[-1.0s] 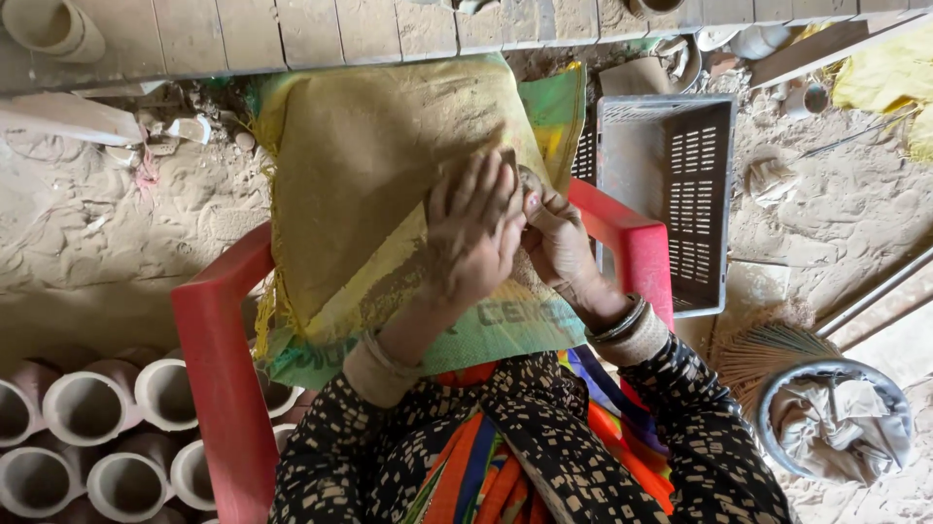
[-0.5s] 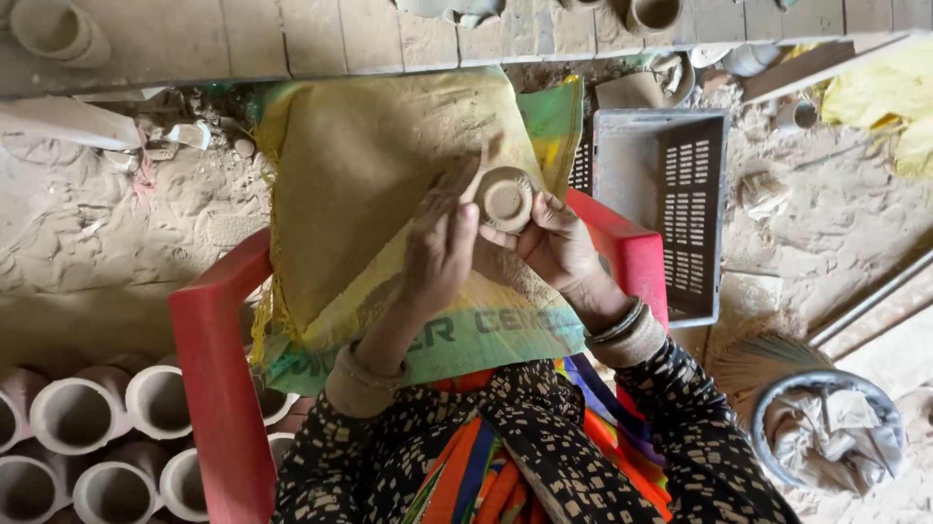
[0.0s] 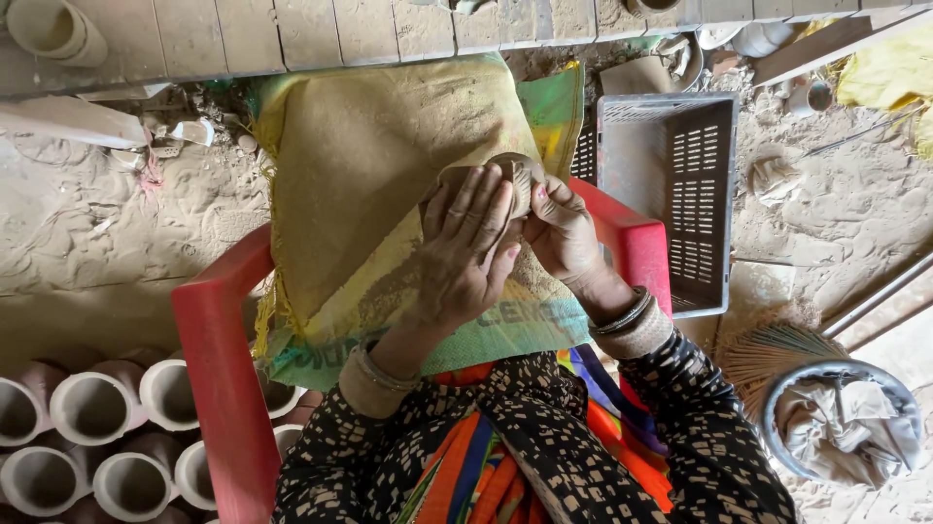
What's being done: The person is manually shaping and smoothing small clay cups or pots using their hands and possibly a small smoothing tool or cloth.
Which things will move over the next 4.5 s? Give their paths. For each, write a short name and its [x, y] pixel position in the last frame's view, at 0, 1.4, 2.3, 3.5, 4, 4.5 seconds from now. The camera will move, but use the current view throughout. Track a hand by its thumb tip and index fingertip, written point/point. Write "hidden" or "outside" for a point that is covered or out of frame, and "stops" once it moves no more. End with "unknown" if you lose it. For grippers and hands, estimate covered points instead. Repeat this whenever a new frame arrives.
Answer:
piece of brown sandpaper: [459, 189] [460, 184] [461, 183] [454, 203] [483, 174] [489, 173]
left hand: [511, 236]/[501, 181] [521, 230]/[506, 177] [458, 212]/[456, 156] [425, 200]/[442, 186] [497, 205]/[479, 151] [505, 210]/[484, 153]
right hand: [542, 187]/[523, 182] [537, 189]/[521, 184] [545, 186]/[512, 170] [505, 228]/[508, 200] [501, 222]/[501, 214] [510, 220]/[506, 211]

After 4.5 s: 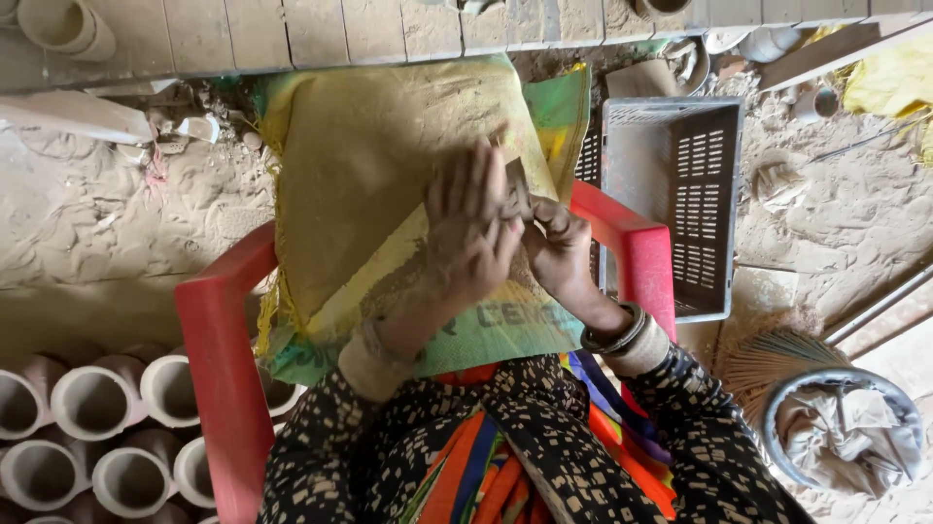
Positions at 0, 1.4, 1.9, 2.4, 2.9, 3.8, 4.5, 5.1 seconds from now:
small ribbed clay cup: [516, 189] [498, 202] [501, 209] [495, 211] [498, 206] [503, 196] [513, 195] [495, 202]
piece of brown sandpaper: [496, 172] [466, 188] [479, 167] [471, 189] [460, 188] [469, 167] [478, 179] [434, 220]
left hand: [510, 209]/[491, 152] [450, 210]/[471, 160] [493, 195]/[487, 134] [440, 172]/[486, 146] [513, 228]/[512, 162] [433, 205]/[468, 134] [496, 212]/[479, 155] [394, 214]/[425, 185]
right hand: [514, 220]/[511, 211] [500, 242]/[497, 216] [502, 237]/[500, 223] [499, 250]/[497, 223] [502, 239]/[497, 217] [516, 233]/[511, 201] [511, 223]/[508, 202] [509, 240]/[504, 207]

